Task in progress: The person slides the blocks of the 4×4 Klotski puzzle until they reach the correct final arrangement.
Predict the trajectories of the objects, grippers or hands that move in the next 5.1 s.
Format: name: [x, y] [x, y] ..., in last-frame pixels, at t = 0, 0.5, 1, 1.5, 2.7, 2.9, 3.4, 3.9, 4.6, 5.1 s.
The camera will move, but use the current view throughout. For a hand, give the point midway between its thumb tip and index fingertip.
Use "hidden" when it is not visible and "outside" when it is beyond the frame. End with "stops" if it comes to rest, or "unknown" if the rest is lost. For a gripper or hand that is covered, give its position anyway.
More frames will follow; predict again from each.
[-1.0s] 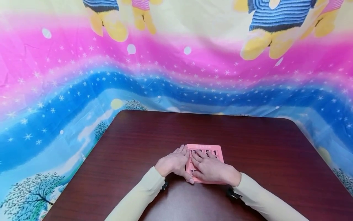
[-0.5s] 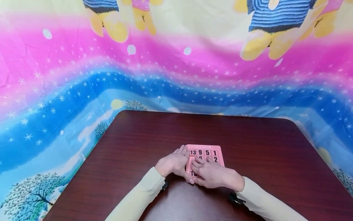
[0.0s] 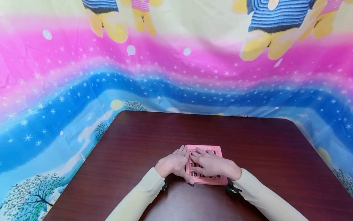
right hand: [192, 163] [193, 160] [193, 161] [196, 164] [205, 162] [205, 161] [202, 161] [196, 160] [210, 159] [210, 161]

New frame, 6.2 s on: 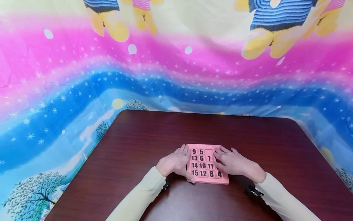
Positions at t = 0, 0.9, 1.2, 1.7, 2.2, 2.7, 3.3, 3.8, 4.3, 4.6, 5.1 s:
pink number 2 tile: hidden hidden hidden [217, 159] [217, 159] [217, 159] [217, 159] [215, 153] stops
right hand: [216, 159] [211, 159] [208, 158] [219, 159] [221, 161] [220, 163] [218, 168] [217, 162] [217, 164] [220, 173] [219, 177]

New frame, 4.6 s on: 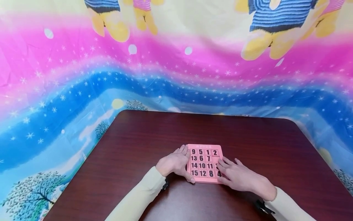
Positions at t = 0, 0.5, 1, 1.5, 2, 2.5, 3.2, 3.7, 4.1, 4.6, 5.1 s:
pink number 3 tile: [217, 166] [218, 166] [218, 165] [217, 164] [217, 163] [216, 159] stops
pink number 4 tile: [219, 174] hidden hidden hidden hidden hidden [219, 173] [220, 173] [220, 172] [218, 166] [218, 166]
right hand: [219, 173] [218, 177] [218, 176] [217, 173] [218, 174] [217, 172] [221, 181] [222, 183] [221, 181] [219, 173] [220, 174]

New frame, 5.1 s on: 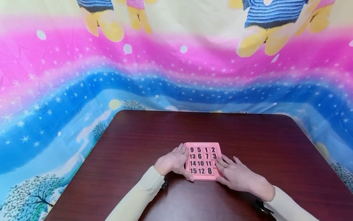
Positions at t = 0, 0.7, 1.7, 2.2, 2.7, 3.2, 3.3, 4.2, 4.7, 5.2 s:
pink number 8 tile: [210, 171] [210, 171] [210, 171] [213, 171] [217, 171] hidden hidden hidden hidden hidden
pink number 12 tile: [201, 171] [201, 171] [201, 171] [201, 171] [201, 171] [201, 171] [202, 171] [209, 171] hidden hidden
right hand: [218, 172] [212, 182] [213, 180] [214, 182] [219, 181] [209, 181] [206, 181] [209, 182] [205, 181] [196, 181]

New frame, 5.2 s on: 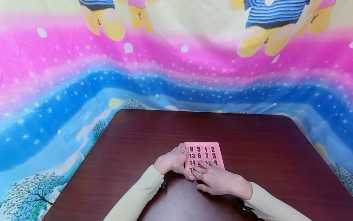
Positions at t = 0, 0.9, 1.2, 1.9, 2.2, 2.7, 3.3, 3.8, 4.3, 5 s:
pink number 14 tile: [192, 163] [192, 163] [192, 163] [192, 170] stops
pink number 15 tile: [193, 170] [200, 170] hidden hidden hidden hidden hidden hidden [201, 171] [201, 171]
right hand: [196, 180] [204, 179] [198, 174] [195, 179] [194, 177] [194, 168] [194, 165] [195, 172] [193, 160] [192, 163]

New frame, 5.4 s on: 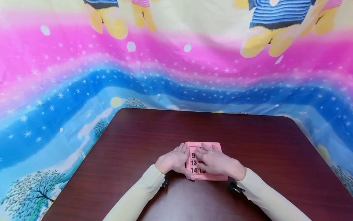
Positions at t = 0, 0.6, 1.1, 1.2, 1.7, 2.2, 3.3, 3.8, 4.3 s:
pink number 1 tile: hidden hidden hidden hidden [208, 149] [207, 149] [200, 150] stops
right hand: [197, 159] [202, 157] [196, 157] [197, 157] [209, 156] [209, 157] [209, 155] [215, 157] [210, 158]

